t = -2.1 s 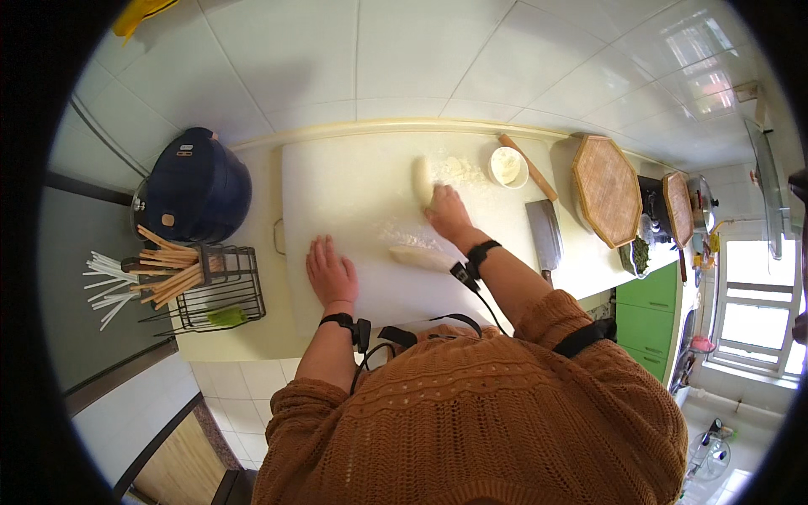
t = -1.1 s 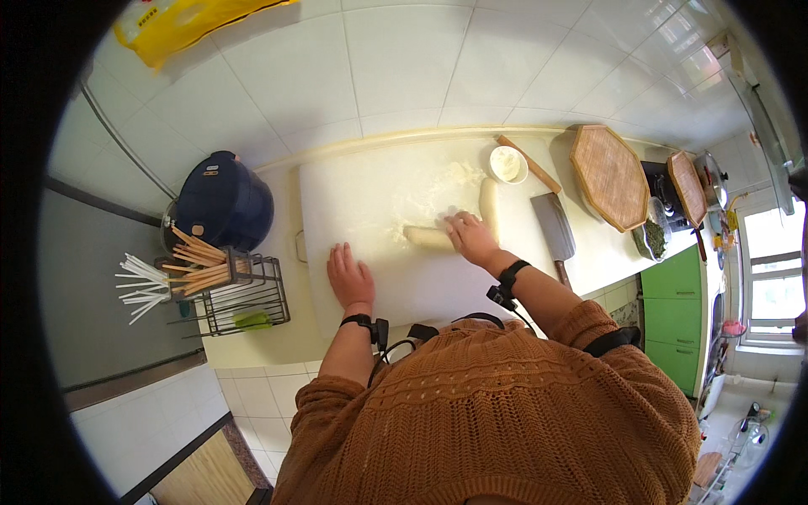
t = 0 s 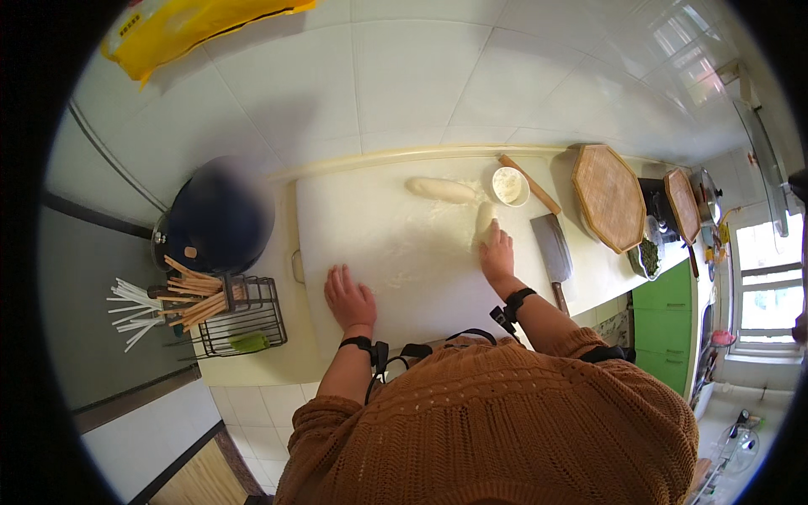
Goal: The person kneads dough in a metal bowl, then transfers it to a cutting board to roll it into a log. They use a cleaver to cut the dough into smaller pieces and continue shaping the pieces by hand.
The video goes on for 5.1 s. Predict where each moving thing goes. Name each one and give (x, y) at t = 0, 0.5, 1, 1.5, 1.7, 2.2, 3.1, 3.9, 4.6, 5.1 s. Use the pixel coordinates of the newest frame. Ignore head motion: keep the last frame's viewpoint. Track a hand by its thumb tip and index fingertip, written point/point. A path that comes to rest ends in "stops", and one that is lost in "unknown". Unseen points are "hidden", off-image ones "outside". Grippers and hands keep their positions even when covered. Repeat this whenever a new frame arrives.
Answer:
dough log: (485, 223) (409, 248) (398, 262) (454, 296) (421, 229) (429, 236) (464, 242) (469, 234) (495, 274) (489, 260)
left hand: (359, 284)/(343, 265) (352, 287)/(341, 269) (408, 280)/(395, 250) (436, 263)/(441, 241) (419, 240)/(418, 222) (434, 254)/(437, 224) (454, 256)/(448, 227) (466, 242)/(458, 215) (487, 258)/(485, 235) (493, 265)/(495, 236)
right hand: (481, 245)/(495, 220) (416, 250)/(428, 245) (391, 276)/(383, 259) (418, 218)/(426, 240) (408, 214)/(422, 208) (392, 255)/(390, 242) (449, 224)/(442, 238) (438, 224)/(445, 222) (466, 237)/(460, 215) (450, 238)/(453, 214)

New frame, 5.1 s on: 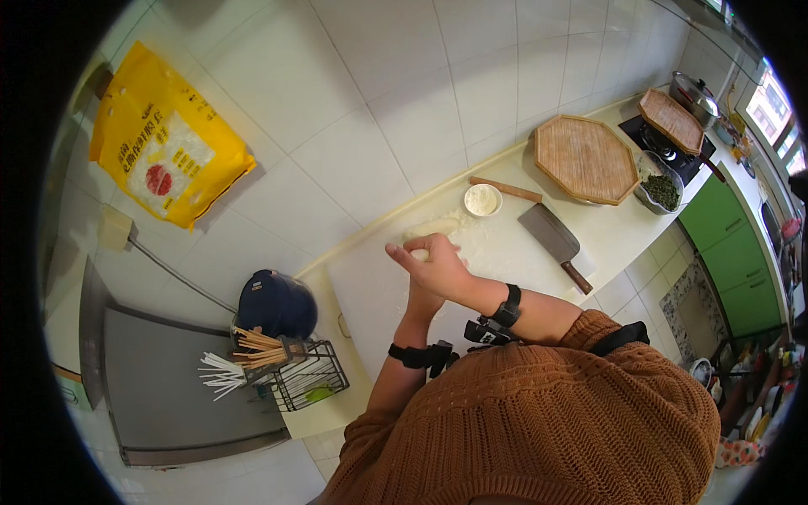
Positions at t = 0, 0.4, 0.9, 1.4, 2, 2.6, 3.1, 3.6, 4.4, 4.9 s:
dough log: (423, 261) (422, 260) (435, 290) (393, 284) (426, 251) (417, 268) (414, 277) (402, 254) (434, 239) (431, 245)
left hand: (461, 267)/(451, 244) (459, 260)/(448, 243) (403, 241)/(413, 236) (446, 270)/(441, 252) (452, 264)/(445, 247) (456, 267)/(447, 247) (455, 277)/(455, 254) (448, 262)/(434, 235) (448, 251)/(438, 236) (455, 261)/(448, 246)
right hand: (389, 257)/(400, 241) (386, 246)/(402, 255) (408, 305)/(416, 303) (385, 310)/(380, 280) (395, 239)/(415, 259) (386, 263)/(406, 273) (391, 285)/(408, 284) (388, 269)/(396, 243) (397, 236)/(422, 251) (383, 251)/(415, 266)

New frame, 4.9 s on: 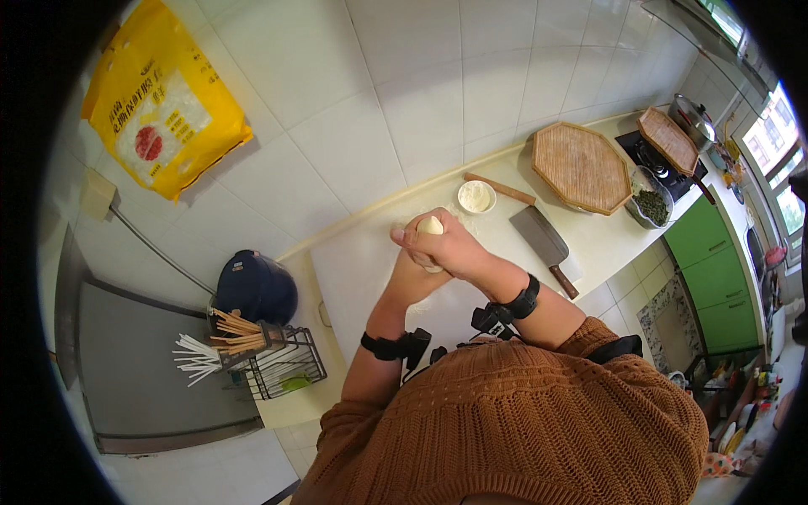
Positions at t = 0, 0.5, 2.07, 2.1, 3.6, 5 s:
dough log: (429, 237) (431, 245) (309, 361) (312, 362) (380, 298) (446, 314)
left hand: (449, 256)/(444, 240) (457, 262)/(456, 250) (287, 344)/(303, 364) (289, 346)/(305, 366) (359, 285)/(370, 303) (451, 323)/(429, 309)
right hand: (384, 239)/(415, 257) (396, 243)/(415, 250) (389, 347)/(372, 333) (389, 338)/(373, 324) (454, 288)/(429, 267) (444, 322)/(440, 298)

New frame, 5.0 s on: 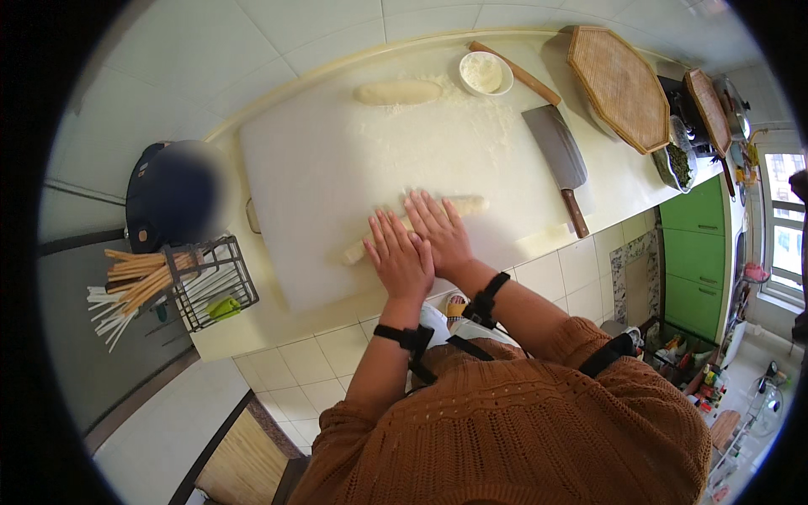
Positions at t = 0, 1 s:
dough log: (415, 225) (404, 213)
left hand: (420, 239)/(392, 214) (393, 217)/(357, 190)
right hand: (412, 236)/(410, 201) (415, 205)/(418, 167)

